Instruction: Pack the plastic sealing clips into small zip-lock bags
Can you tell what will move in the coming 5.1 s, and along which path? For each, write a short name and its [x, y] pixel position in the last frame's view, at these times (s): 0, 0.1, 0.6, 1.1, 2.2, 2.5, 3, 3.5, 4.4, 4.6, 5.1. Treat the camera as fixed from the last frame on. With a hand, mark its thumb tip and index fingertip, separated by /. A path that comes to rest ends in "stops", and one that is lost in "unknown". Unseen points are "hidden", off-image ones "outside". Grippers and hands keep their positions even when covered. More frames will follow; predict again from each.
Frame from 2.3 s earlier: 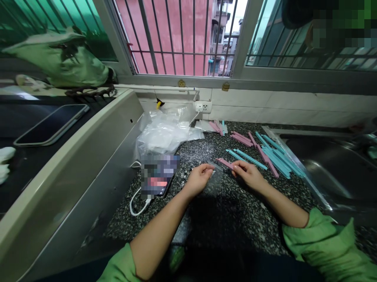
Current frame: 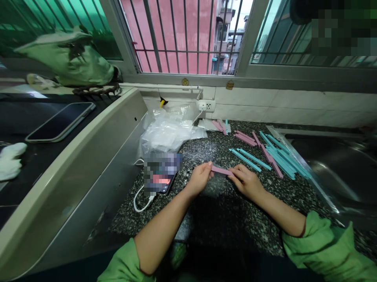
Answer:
pink sealing clip: [220, 170] [221, 170] [222, 172] [221, 172] [221, 169] [220, 168] [232, 167] [238, 165] [238, 167] [239, 166] [242, 163]
left hand: [214, 161]/[213, 175] [213, 161]/[214, 176] [215, 164]/[215, 178] [214, 164]/[215, 178] [210, 159]/[212, 174] [207, 158]/[211, 171] [204, 154]/[208, 169] [202, 153]/[206, 168] [205, 153]/[207, 169] [209, 156]/[209, 168] [218, 166]/[218, 165]
right hand: [230, 175]/[226, 171] [231, 175]/[226, 170] [234, 174]/[228, 168] [231, 175]/[227, 171] [233, 174]/[228, 170] [236, 172]/[232, 169] [239, 170]/[237, 166] [241, 166]/[240, 163] [238, 168]/[238, 165] [236, 168]/[239, 165] [240, 164]/[243, 162]

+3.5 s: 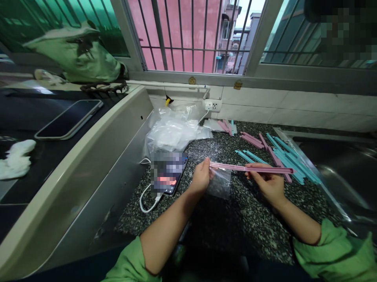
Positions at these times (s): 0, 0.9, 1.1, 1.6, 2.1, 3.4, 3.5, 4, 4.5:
pink sealing clip: [247, 168] [247, 170] [248, 169] [251, 166] [246, 173] [244, 176] [244, 176] [236, 174] [230, 171]
small clear zip-lock bag: [220, 183] [220, 183] [221, 181] [226, 177] [226, 181] [226, 178] [226, 178] [228, 180] [228, 180]
left hand: [210, 154]/[213, 169] [213, 155]/[214, 170] [217, 158]/[216, 169] [226, 169]/[225, 167] [228, 171]/[222, 173] [227, 168]/[219, 178] [227, 168]/[219, 179] [228, 169]/[218, 181] [230, 170]/[220, 181]
right hand: [250, 169]/[248, 166] [247, 171]/[246, 168] [245, 171]/[247, 168] [248, 167]/[251, 165] [242, 174]/[244, 172] [243, 178]/[246, 174] [243, 179]/[246, 175] [244, 177]/[246, 178] [243, 178]/[242, 176]

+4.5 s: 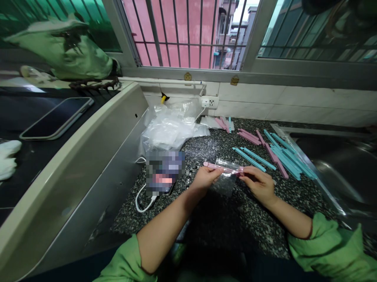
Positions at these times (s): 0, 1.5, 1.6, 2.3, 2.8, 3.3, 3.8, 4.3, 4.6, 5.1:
pink sealing clip: [226, 168] [225, 167] [225, 167] [223, 169] [221, 170] [222, 170] [225, 176] stops
small clear zip-lock bag: [225, 178] [225, 179] [225, 179] [223, 180] [222, 181] [222, 182] [222, 188] [223, 186] stops
left hand: [226, 168]/[216, 178] [226, 169]/[217, 178] [226, 169]/[218, 178] [227, 174]/[224, 173] [226, 176]/[222, 171] [222, 166]/[220, 170] [227, 177]/[225, 176] [225, 174]/[221, 174] stops
right hand: [240, 175]/[239, 173] [238, 175]/[233, 171] [239, 175]/[234, 171] [238, 175]/[232, 169] [237, 177]/[229, 171] [236, 177]/[229, 171] [232, 180]/[231, 180] [233, 179]/[231, 178] [233, 179]/[231, 179] [233, 178]/[235, 181]

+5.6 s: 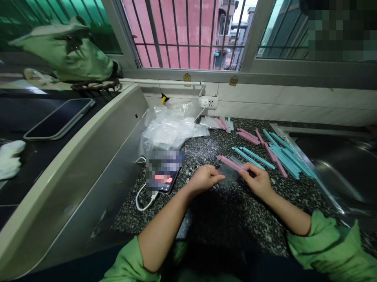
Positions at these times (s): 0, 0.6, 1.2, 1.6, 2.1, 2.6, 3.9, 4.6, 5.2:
pink sealing clip: [232, 164] [227, 170] [224, 165] [234, 142] [230, 123] [223, 123] stops
small clear zip-lock bag: [229, 173] [224, 177] [222, 173] [230, 149] [223, 125] [217, 125] stops
small clear zip-lock bag: hidden hidden hidden hidden hidden hidden [189, 127] [227, 153] [228, 170]
left hand: [224, 177]/[216, 184] [224, 169]/[220, 171] [221, 163]/[217, 166] [230, 147]/[225, 152] [225, 132]/[217, 125] [222, 135]/[218, 128] [182, 120]/[182, 123] [221, 153]/[221, 156] [221, 169]/[222, 174]
right hand: [239, 169]/[241, 173] [229, 179]/[230, 174] [238, 171]/[236, 168] [244, 150]/[244, 151] [232, 130]/[235, 131] [225, 127]/[229, 128] [196, 126]/[195, 126] [233, 143]/[230, 140] [234, 162]/[233, 163]

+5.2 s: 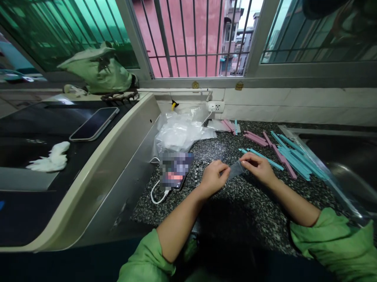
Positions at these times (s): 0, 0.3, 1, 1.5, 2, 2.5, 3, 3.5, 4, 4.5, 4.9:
small clear zip-lock bag: [235, 169] [235, 170] [233, 166] [232, 157] [234, 162] [228, 175] [227, 172] [229, 175] [228, 179] [230, 181] [235, 174]
left hand: [229, 169]/[230, 173] [228, 169]/[229, 174] [225, 165]/[227, 171] [223, 163]/[224, 168] [228, 166]/[226, 168] [227, 164]/[228, 168] [225, 160]/[226, 165] [228, 165]/[230, 169] [227, 164]/[227, 168] [229, 167]/[229, 172] [233, 170]/[231, 175]
right hand: [241, 161]/[240, 163] [240, 161]/[242, 166] [240, 160]/[243, 164] [242, 158]/[244, 160] [243, 159]/[246, 163] [234, 172]/[237, 175] [230, 180]/[234, 183] [236, 168]/[237, 169] [236, 169]/[238, 172] [235, 171]/[237, 175] [239, 167]/[241, 171]

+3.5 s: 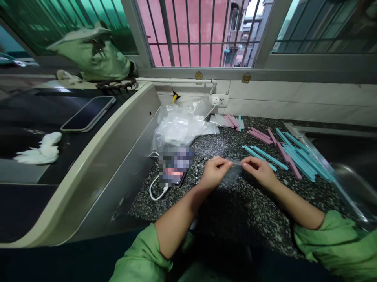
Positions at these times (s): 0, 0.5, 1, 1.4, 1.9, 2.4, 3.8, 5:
pink sealing clip: [283, 151] [283, 151] [283, 151] [283, 151] [283, 151] [282, 150] [243, 155] [234, 166]
left hand: [231, 162]/[232, 167] [229, 162]/[230, 165] [232, 165]/[231, 170] [235, 168]/[234, 173] [234, 170]/[235, 175] [233, 168]/[233, 173] [230, 166]/[232, 170] [231, 163]/[230, 167]
right hand: [239, 166]/[240, 167] [239, 167]/[241, 171] [238, 169]/[240, 174] [242, 166]/[244, 170] [242, 163]/[243, 166] [282, 152]/[286, 155] [247, 161]/[247, 163] [239, 171]/[238, 169]

